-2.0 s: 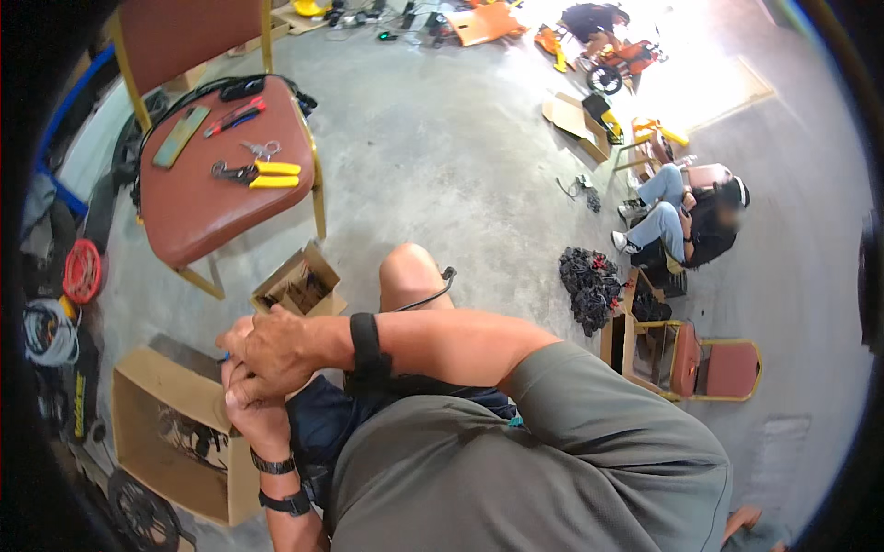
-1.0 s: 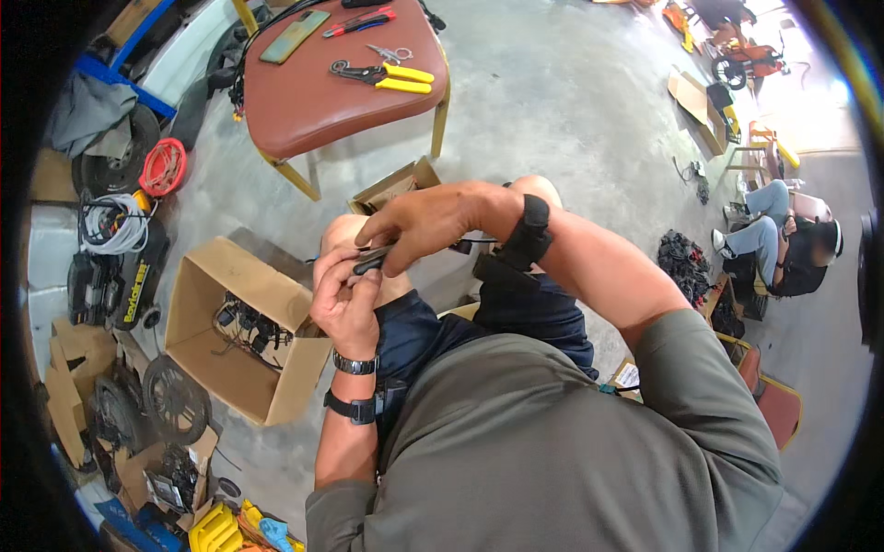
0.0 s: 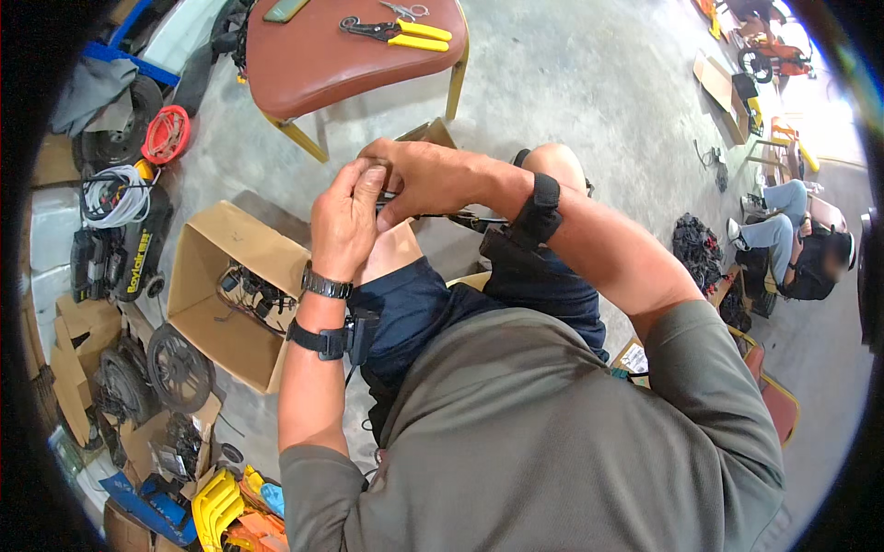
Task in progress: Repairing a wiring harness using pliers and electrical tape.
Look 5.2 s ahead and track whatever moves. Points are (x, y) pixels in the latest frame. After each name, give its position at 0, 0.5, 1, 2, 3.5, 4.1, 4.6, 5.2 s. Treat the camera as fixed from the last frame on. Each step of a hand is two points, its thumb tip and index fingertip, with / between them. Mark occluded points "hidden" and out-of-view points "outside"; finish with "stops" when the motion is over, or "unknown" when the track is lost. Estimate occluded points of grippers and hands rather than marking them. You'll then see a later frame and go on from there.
metal pliers with black and gray handles: (394, 200) (408, 208) (400, 189) (403, 218) (411, 223) (427, 260) (444, 230) (481, 206)
black wiring harness with tape: (472, 219) (467, 228) (460, 190) (469, 244) (468, 277) (478, 296) (462, 276) (470, 246)
left hand: (375, 169)/(377, 165) (370, 160)/(379, 147) (341, 159)/(348, 150) (357, 158)/(373, 152) (395, 177)/(402, 171) (355, 195)/(342, 179) (378, 245)/(388, 249) (455, 250)/(457, 225)
right hand: (386, 221)/(368, 161) (420, 161)/(367, 154) (461, 156)/(444, 132) (410, 198)/(363, 189) (402, 205)/(358, 226) (411, 238)/(378, 264) (438, 207)/(410, 205) (497, 191)/(476, 181)

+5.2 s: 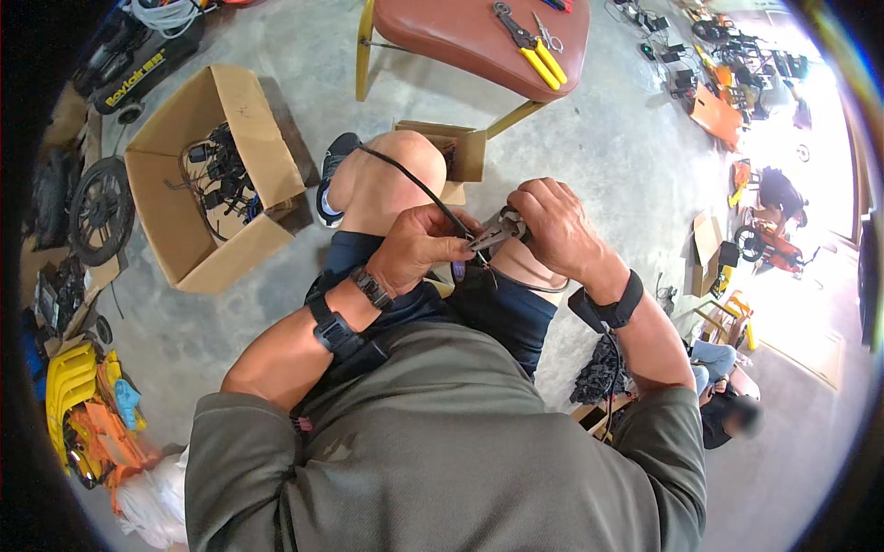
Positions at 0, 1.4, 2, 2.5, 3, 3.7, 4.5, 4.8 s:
metal pliers with black and gray handles: (504, 226) (515, 226) (520, 222) (516, 207) (495, 212) (471, 228) (465, 248) (468, 250)
black wiring harness with tape: (479, 254) (488, 219) (486, 230) (480, 247) (467, 265) (462, 295) stops
left hand: (466, 250)/(477, 229) (484, 217)/(492, 215) (471, 219)/(480, 215) (461, 232)/(475, 226) (455, 250)/(468, 247) (453, 280)/(454, 284) (448, 292)/(457, 289) (448, 287)/(458, 286)
right hand: (523, 223)/(515, 204) (538, 249)/(547, 240) (532, 241)/(537, 214) (543, 207)/(537, 178) (520, 198)/(503, 168) (466, 204)/(452, 179) (458, 221)/(446, 201) (474, 222)/(460, 202)

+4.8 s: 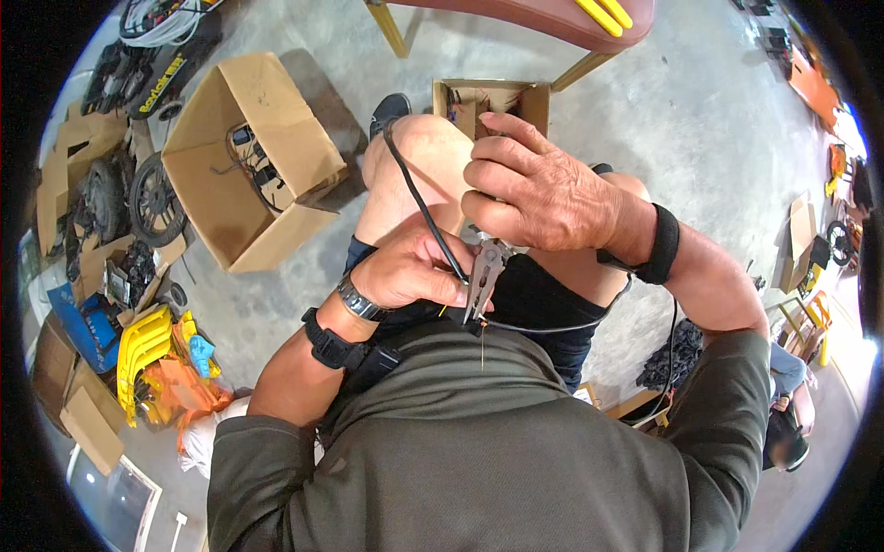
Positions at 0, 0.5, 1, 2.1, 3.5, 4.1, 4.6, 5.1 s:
metal pliers with black and gray handles: (489, 259) (533, 226) (556, 208) (570, 248) (582, 221) (596, 232) (594, 235) (576, 233)
black wiring harness with tape: (477, 319) (496, 259) (518, 209) (496, 211) (506, 204) (501, 229) stops
left hand: (460, 305)/(478, 299) (485, 254)/(497, 246) (499, 201)/(516, 190) (466, 169)/(478, 181) (462, 195)/(463, 185) (476, 218)/(486, 201) (481, 218)/(481, 210) (484, 219)/(486, 218)
right hand: (502, 222)/(479, 199) (559, 217)/(567, 209) (593, 224)/(598, 216) (552, 260)/(561, 253) (569, 233)/(579, 217) (577, 237)/(590, 226) (579, 236)/(592, 231) (567, 237)/(585, 229)

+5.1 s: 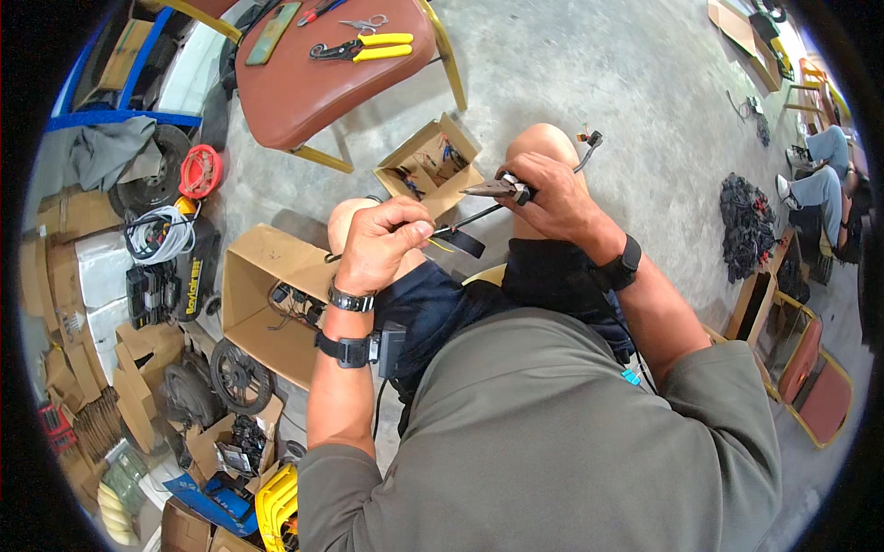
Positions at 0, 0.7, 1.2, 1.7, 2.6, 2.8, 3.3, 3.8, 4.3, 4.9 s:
metal pliers with black and gray handles: (506, 189) (510, 167) (477, 187) (483, 190) (476, 197) (475, 198) (466, 193) (492, 180) (522, 160) (535, 214)
black wiring harness with tape: (449, 230) (450, 222) (449, 222) (454, 221) (454, 217) (451, 215) (449, 213) (451, 216) (454, 224) (467, 237)
left hand: (429, 229)/(430, 228) (423, 240)/(424, 206) (420, 236)/(413, 197) (423, 235)/(417, 199) (419, 231)/(416, 195) (419, 228)/(415, 192) (422, 226)/(416, 188) (425, 226)/(422, 192) (457, 254)/(453, 244) (452, 244)/(450, 233)
right hand: (503, 197)/(509, 181) (507, 182)/(513, 161) (507, 175)/(498, 167) (517, 178)/(509, 169) (503, 182)/(505, 173) (506, 184)/(509, 176) (498, 180)/(502, 171) (526, 172)/(523, 163) (533, 179)/(527, 158) (535, 227)/(529, 205)

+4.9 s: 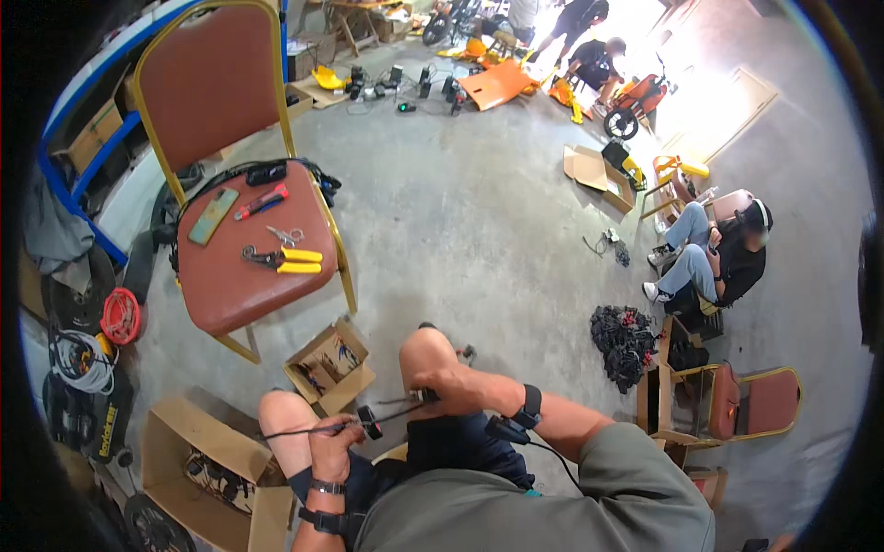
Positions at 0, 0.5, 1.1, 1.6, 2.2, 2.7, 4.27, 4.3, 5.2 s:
metal pliers with black and gray handles: (421, 397) (416, 395) (421, 378) (419, 366) (376, 380) (392, 379) (364, 400) (364, 401) (357, 353)
black wiring harness with tape: (369, 422) (358, 419) (366, 407) (366, 408) (335, 419) (338, 417) (366, 444) stops
left hand: (357, 429)/(354, 420) (354, 427)/(347, 417) (363, 414)/(362, 407) (363, 422)/(363, 410) (328, 432)/(326, 425) (327, 426)/(325, 417) (349, 442)/(351, 437) stops
right hand: (423, 408)/(416, 391) (421, 413)/(413, 395) (435, 401)/(429, 386) (429, 391)/(425, 377) (399, 404)/(404, 385) (409, 402)/(415, 382) (385, 377)/(353, 375) (383, 377)/(351, 375) (371, 363)/(355, 359)

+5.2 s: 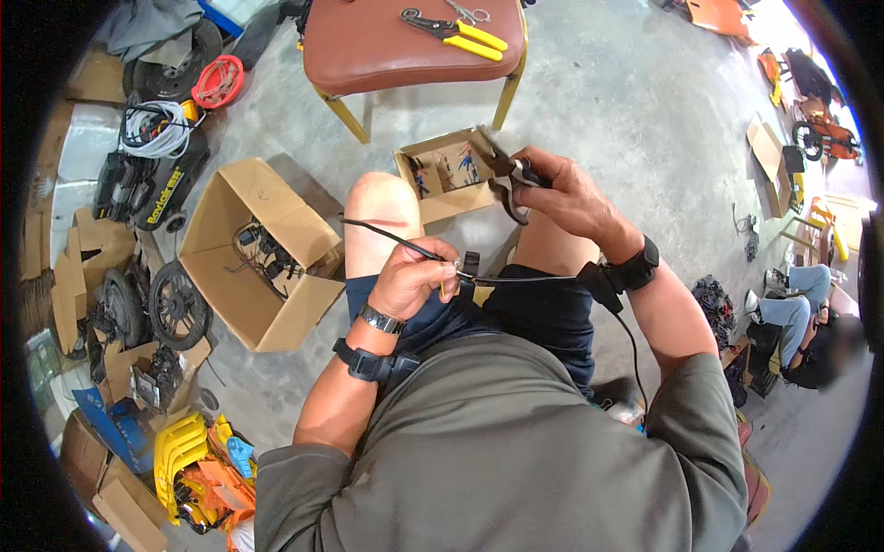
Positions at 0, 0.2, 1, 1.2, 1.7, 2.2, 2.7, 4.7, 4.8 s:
metal pliers with black and gray handles: (507, 168) (514, 168) (501, 219) (486, 228) (484, 232) (478, 246) (479, 244) (464, 237) (465, 239)
right hand: (517, 187)/(500, 174) (521, 195)/(510, 182) (537, 220)/(494, 195) (526, 210)/(480, 192) (521, 206)/(471, 192) (515, 224)/(468, 208) (500, 206)/(465, 192) (479, 210)/(456, 196) (481, 211)/(459, 198)

